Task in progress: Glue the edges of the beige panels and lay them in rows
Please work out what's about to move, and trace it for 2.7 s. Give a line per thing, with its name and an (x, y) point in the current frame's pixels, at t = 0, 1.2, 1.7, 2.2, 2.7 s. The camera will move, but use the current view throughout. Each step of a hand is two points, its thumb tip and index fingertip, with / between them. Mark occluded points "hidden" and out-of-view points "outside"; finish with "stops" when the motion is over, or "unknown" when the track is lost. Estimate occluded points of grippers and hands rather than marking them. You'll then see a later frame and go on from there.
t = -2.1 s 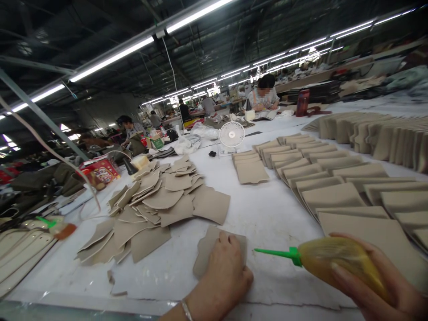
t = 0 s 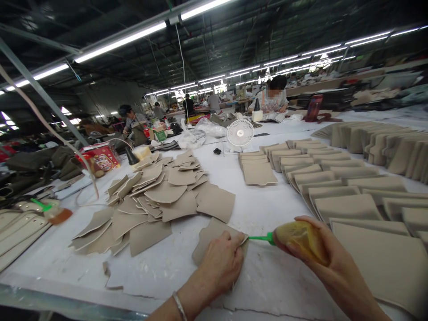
glue bottle with green nozzle: (299, 241) (294, 279) (296, 277) (296, 257) (295, 253)
right hand: (290, 244)/(296, 224) (292, 269)/(291, 249) (290, 274)/(291, 253) (292, 250)/(294, 234) (291, 250)/(293, 234)

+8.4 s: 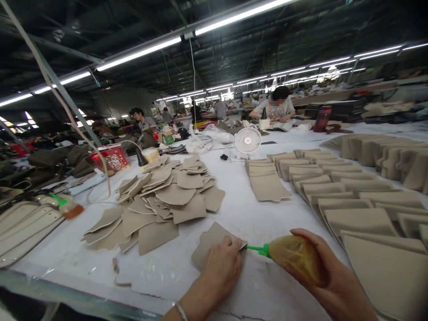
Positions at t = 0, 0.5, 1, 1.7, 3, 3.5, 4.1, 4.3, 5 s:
glue bottle with green nozzle: (296, 257) (293, 257) (298, 263) (300, 269) (293, 290) (293, 273) (294, 253) (295, 257) (298, 260)
right hand: (288, 258)/(294, 234) (283, 262)/(289, 238) (288, 261)/(293, 239) (292, 262)/(296, 244) (289, 282)/(290, 260) (289, 264)/(292, 247) (288, 253)/(296, 236) stops

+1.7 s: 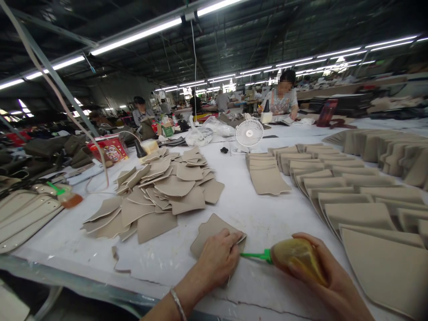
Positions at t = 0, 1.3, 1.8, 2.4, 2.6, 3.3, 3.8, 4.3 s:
glue bottle with green nozzle: (298, 259) (289, 278) (291, 263) (292, 243) (293, 247) (296, 250) (294, 244) (293, 242)
right hand: (290, 253)/(295, 235) (287, 271)/(288, 250) (288, 254)/(290, 237) (286, 244)/(295, 227) (286, 246)/(293, 229) (288, 245)/(296, 230) stops

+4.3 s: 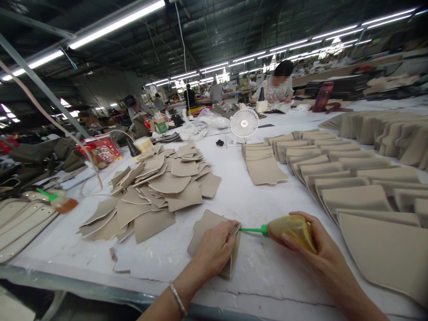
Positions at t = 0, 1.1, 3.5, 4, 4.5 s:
glue bottle with green nozzle: (291, 232) (290, 256) hidden hidden hidden
beige panel: (213, 239) (214, 239) (275, 186) stops
beige panel: (209, 185) (209, 185) (234, 232) (258, 250) (246, 251)
left hand: (231, 235)/(242, 224) (230, 234)/(239, 222) (232, 249)/(238, 227) (244, 272)/(255, 270) (242, 254)/(250, 247)
right hand: (284, 233)/(290, 218) (285, 254)/(287, 237) unknown

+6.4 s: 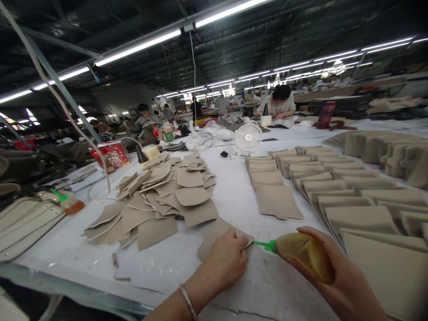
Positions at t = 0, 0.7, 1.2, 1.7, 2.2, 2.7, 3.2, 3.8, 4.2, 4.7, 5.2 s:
glue bottle with green nozzle: (302, 253) (306, 254) (304, 249) (303, 265) (309, 269) (305, 277) (310, 255) (313, 257) (313, 258) (313, 255) (311, 248)
left hand: (241, 249)/(250, 250) (242, 250)/(252, 247) (242, 249)/(253, 245) (243, 251)/(253, 240) (245, 251)/(251, 237) (247, 251)/(253, 238) stops
right hand: (290, 254)/(298, 230) (296, 251)/(302, 231) (300, 250)/(303, 233) (297, 261)/(299, 243) (300, 274)/(300, 252) (300, 272)/(299, 249) (301, 256)/(305, 237) (302, 255)/(308, 236) (302, 256)/(309, 236) (304, 256)/(310, 236) (305, 250)/(309, 233)

